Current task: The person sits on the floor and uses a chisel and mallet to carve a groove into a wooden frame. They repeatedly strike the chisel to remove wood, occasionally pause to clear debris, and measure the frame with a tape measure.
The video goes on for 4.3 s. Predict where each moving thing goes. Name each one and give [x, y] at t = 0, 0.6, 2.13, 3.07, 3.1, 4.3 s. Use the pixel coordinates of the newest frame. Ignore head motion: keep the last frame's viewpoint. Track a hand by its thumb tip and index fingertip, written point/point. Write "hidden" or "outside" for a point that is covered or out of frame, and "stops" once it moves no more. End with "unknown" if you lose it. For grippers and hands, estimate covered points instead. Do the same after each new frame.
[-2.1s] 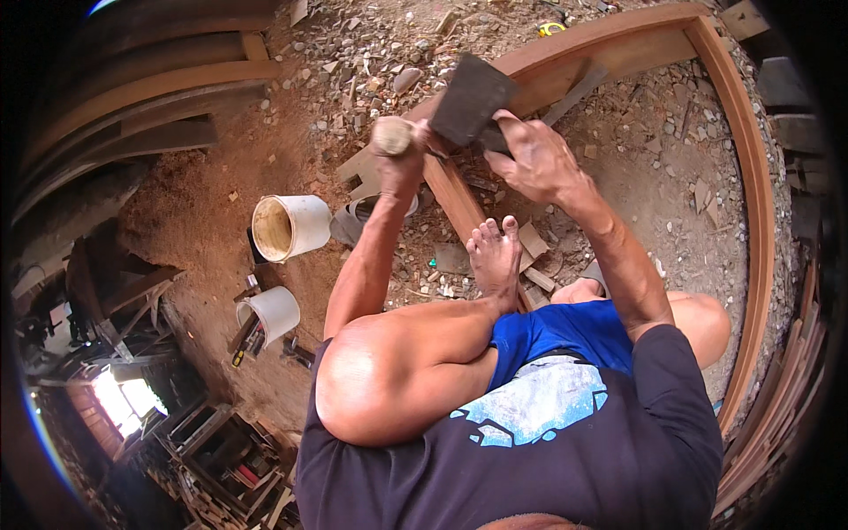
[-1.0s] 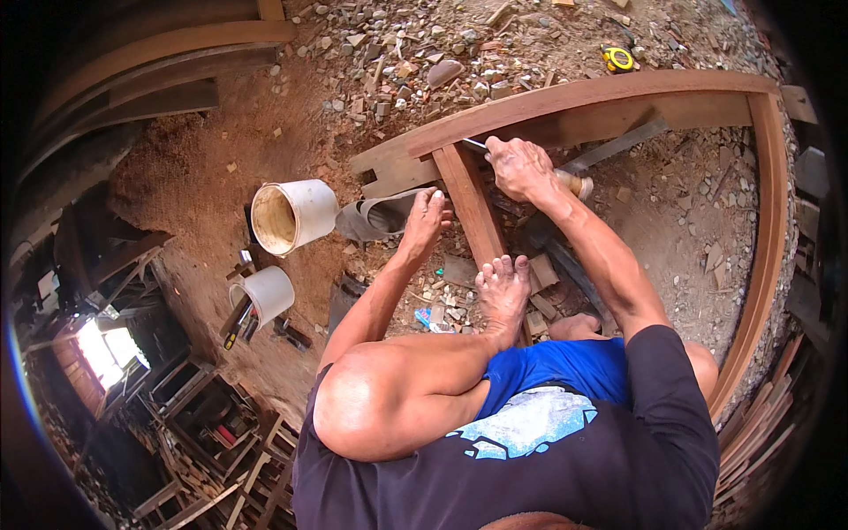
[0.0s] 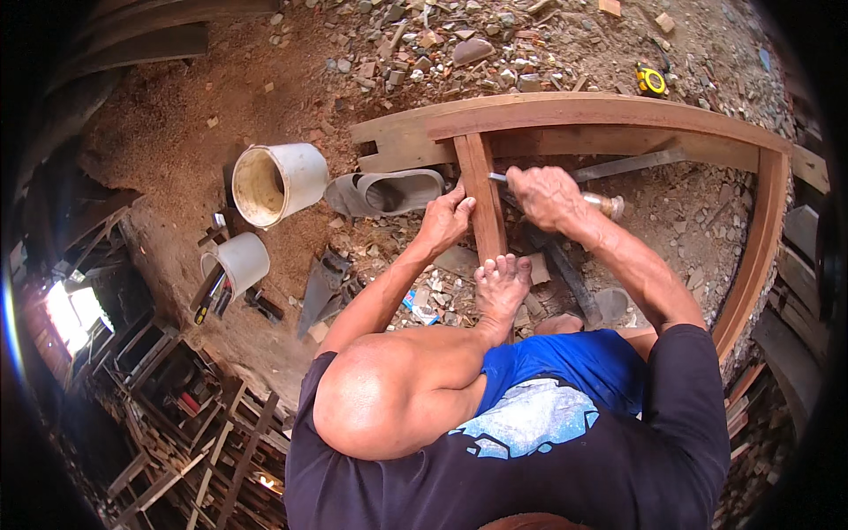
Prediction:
wooden-handled chisel: [559, 193] [562, 184] [564, 230] [621, 262] stops
left hand: [471, 202]/[473, 186] [470, 202]/[472, 177] [468, 201]/[468, 180] [476, 149]/[458, 139] [469, 146]/[455, 140] [473, 225]/[448, 200]
right hand: [521, 184]/[524, 181] [524, 179]/[527, 178] [527, 225]/[525, 219] [560, 264]/[579, 238] [559, 265]/[577, 238] [547, 247]/[558, 238]

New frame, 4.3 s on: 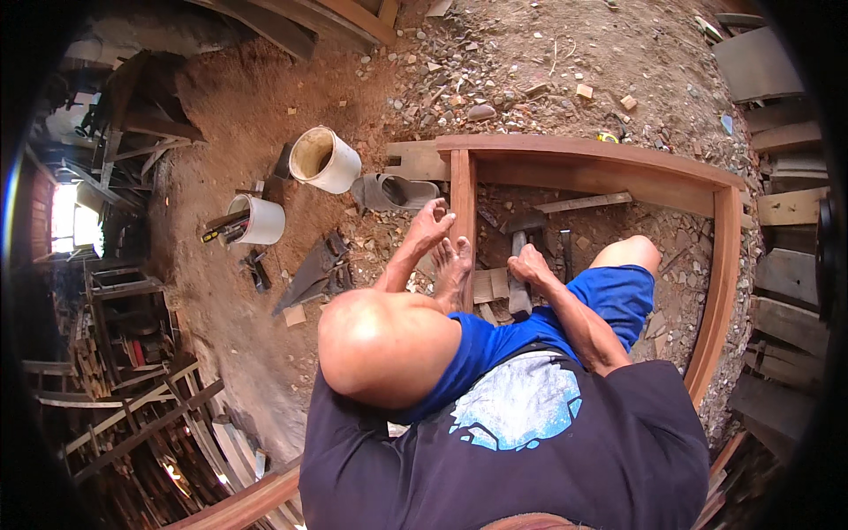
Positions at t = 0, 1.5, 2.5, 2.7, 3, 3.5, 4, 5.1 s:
wooden-handled chisel: [567, 254] [523, 193] [498, 199] [498, 206] [495, 182] [493, 179] [491, 180] [477, 203]
left hand: [453, 216]/[440, 201] [410, 240]/[414, 221] [493, 201]/[509, 217] [494, 208]/[510, 222] [492, 186]/[508, 205] [489, 184]/[506, 200] [488, 188]/[502, 203] [477, 201]/[495, 213]
right hand: [510, 258]/[522, 259] [523, 197]/[510, 180] [507, 223]/[500, 216] [509, 225]/[502, 221] [506, 207]/[502, 203] [504, 202]/[501, 198] [506, 205]/[504, 203] [497, 217]/[489, 212]

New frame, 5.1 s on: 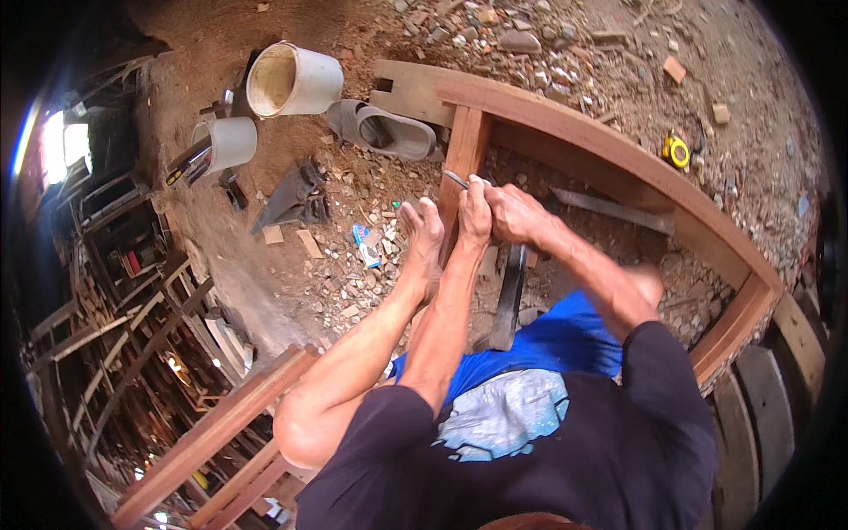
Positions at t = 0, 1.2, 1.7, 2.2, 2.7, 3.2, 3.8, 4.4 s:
wooden-handled chisel: [474, 189] [493, 226] [553, 233] [557, 246] stops
yellow tape measure: [676, 151] [676, 151] [676, 151] [696, 149] [722, 148] [623, 213] [690, 264] [679, 223]
left hand: [480, 169]/[500, 186] [493, 215]/[505, 229] [466, 91]/[452, 111] [444, 104]/[440, 119] [514, 113]/[500, 114] [614, 203]/[619, 199] [541, 134]/[541, 138] [508, 118]/[509, 122]
right hand: [498, 206]/[490, 191] [507, 239]/[502, 228] [553, 243]/[558, 240] [651, 142]/[670, 127] [731, 152]/[712, 123] [613, 214]/[630, 188] [686, 273]/[689, 250] [677, 242]/[682, 215]

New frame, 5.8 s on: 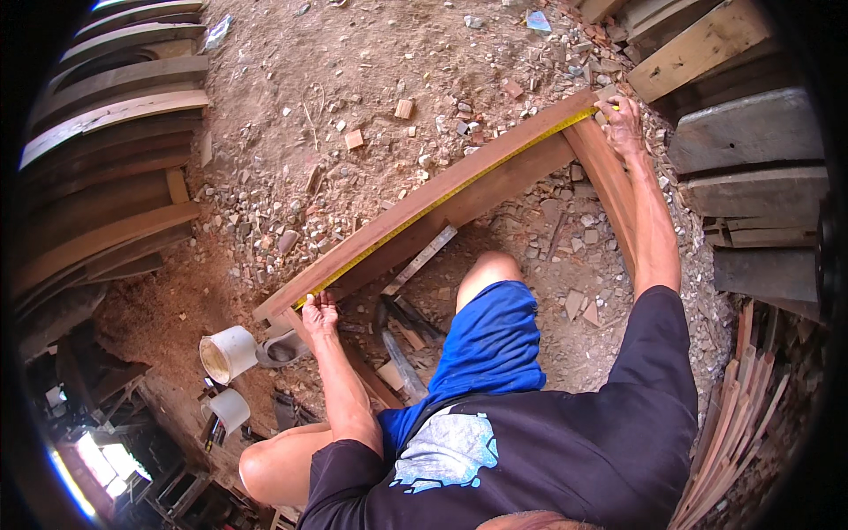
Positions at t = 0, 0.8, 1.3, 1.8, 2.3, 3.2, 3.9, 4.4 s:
yellow tape measure: [610, 110] [603, 107] [597, 124] [602, 124] [609, 123] [607, 127] [426, 207] [389, 172]
left hand: [306, 292]/[309, 291] [308, 292]/[311, 290] [329, 298]/[332, 300] [328, 307]/[329, 308] [322, 309]/[325, 309] [321, 308]/[325, 308] [318, 256]/[321, 257] [220, 355]/[225, 349]
right hand: [607, 126]/[597, 102] [607, 121]/[595, 101] [616, 128]/[601, 105] [605, 132]/[593, 107] [612, 137]/[602, 111] [611, 136]/[597, 118] [425, 216]/[409, 184] [383, 273]/[398, 265]

